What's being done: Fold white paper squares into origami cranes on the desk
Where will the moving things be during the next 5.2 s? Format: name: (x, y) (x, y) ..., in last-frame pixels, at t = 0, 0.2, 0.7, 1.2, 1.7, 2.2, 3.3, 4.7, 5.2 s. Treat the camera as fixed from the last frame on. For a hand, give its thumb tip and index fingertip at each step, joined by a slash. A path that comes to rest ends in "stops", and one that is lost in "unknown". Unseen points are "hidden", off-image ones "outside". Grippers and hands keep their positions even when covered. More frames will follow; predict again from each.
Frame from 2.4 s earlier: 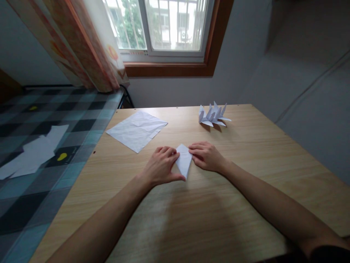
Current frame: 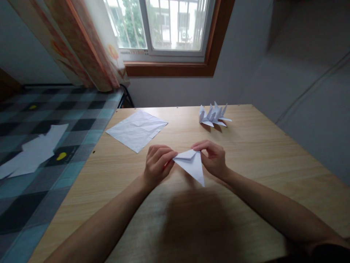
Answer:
partly folded white paper crane: (190, 162) (184, 159) (183, 159) (183, 158) (184, 160) (183, 161) (182, 156) stops
left hand: (173, 159)/(177, 156) (173, 155)/(177, 155) (178, 158)/(176, 160) (175, 157)/(173, 152) (172, 159)/(175, 162) (178, 164)/(178, 159) (181, 164)/(179, 161) (180, 161)/(178, 164) (180, 162)/(182, 161)
right hand: (195, 151)/(194, 152) (193, 154)/(191, 158) (192, 155)/(189, 158) (190, 154)/(189, 149) (195, 155)/(192, 159) (186, 163)/(189, 158) (188, 158)/(181, 156) (187, 160)/(188, 164) (186, 156)/(186, 158)

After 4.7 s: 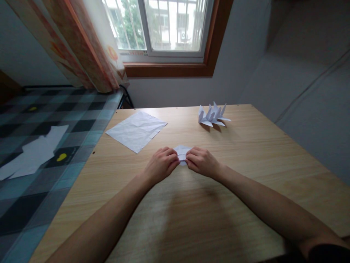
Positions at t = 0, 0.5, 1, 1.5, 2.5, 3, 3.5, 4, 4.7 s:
left hand: (180, 161)/(177, 164) (179, 162)/(181, 161) (180, 163)/(181, 162) (181, 165)/(184, 160) (180, 166)/(183, 159) (181, 166)/(183, 161) (183, 172)/(182, 162) (178, 158)/(178, 162) (180, 162)/(182, 158)
right hand: (186, 160)/(187, 164) (186, 156)/(185, 158) (187, 161)/(188, 165) (188, 153)/(183, 147) (189, 152)/(182, 153) (190, 165)/(185, 164) (189, 163)/(192, 166) (189, 155)/(185, 152) (187, 152)/(191, 153)

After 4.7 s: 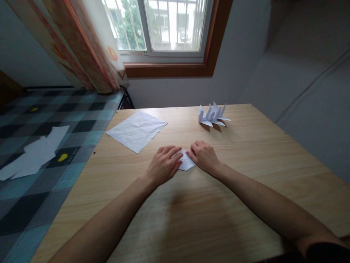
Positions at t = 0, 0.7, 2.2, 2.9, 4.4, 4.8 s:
left hand: (181, 162)/(182, 157) (185, 185)/(189, 157) (170, 177)/(174, 153) (178, 160)/(173, 164) (175, 167)/(181, 161) (176, 168)/(182, 161)
right hand: (188, 151)/(191, 152) (177, 181)/(178, 150) (194, 167)/(190, 160) (189, 158)/(191, 161) (185, 153)/(182, 151) (187, 156)/(182, 157)

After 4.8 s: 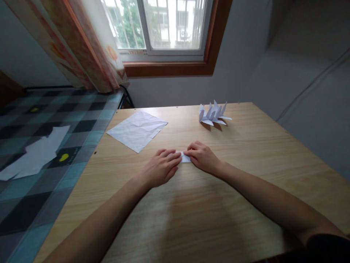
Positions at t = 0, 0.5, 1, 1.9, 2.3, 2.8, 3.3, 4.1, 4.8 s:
partly folded white paper crane: (184, 157) (184, 156) (182, 160) (174, 147) (173, 148) (172, 149) (171, 149) (175, 147) (176, 148)
left hand: (176, 167)/(183, 161) (177, 167)/(182, 161) (177, 167)/(180, 161) (174, 149)/(172, 148) (171, 149)/(166, 146) (174, 151)/(169, 152) (172, 151)/(171, 152) (175, 153)/(177, 152) (176, 153)/(177, 153)
right hand: (188, 155)/(183, 156) (191, 162)/(187, 162) (181, 155)/(177, 151) (175, 148)/(183, 147) (173, 150)/(177, 148) (173, 152)/(180, 149) (175, 152)/(177, 150) (173, 159)/(179, 153) (173, 154)/(179, 150)

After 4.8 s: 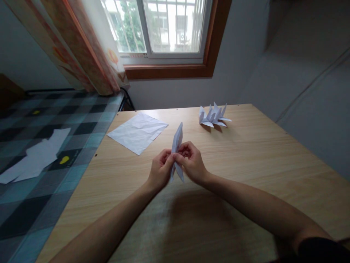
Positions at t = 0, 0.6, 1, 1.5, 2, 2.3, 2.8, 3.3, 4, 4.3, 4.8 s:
partly folded white paper crane: (177, 150) (176, 150) (176, 150) (176, 150) (175, 150) (169, 147) (154, 143) (163, 146) (168, 153) (170, 154) (173, 156)
left hand: (177, 155)/(178, 155) (179, 158)/(177, 154) (181, 159)/(178, 153) (182, 161)/(177, 153) (171, 153)/(172, 153) (168, 149)/(168, 149) (161, 146)/(155, 143) (168, 149)/(161, 145) (169, 150)/(166, 147) (171, 151)/(167, 154) (177, 159)/(174, 157)
right hand: (174, 156)/(180, 152) (177, 150)/(181, 151) (175, 151)/(179, 152) (175, 152)/(180, 151) (177, 150)/(182, 143) (172, 156)/(177, 148) (174, 155)/(179, 156) (176, 153)/(180, 146) (173, 156)/(174, 148) (173, 154)/(176, 156) (179, 153)/(176, 155)

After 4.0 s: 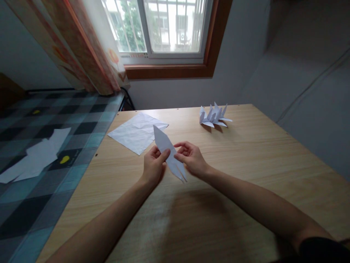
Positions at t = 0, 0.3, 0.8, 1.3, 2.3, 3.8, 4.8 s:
partly folded white paper crane: (169, 153) (171, 154) (174, 156) (175, 150) (176, 158) (176, 159) (173, 156)
left hand: (170, 150)/(166, 147) (172, 151)/(167, 153) (177, 158)/(175, 157) (178, 154)/(170, 152) (174, 154)/(165, 153) (174, 155)/(165, 156) (173, 153)/(168, 151)
right hand: (173, 156)/(174, 148) (173, 154)/(176, 156) (179, 153)/(177, 155) (177, 148)/(177, 144) (178, 156)/(184, 149) (178, 155)/(183, 146) (180, 155)/(177, 151)

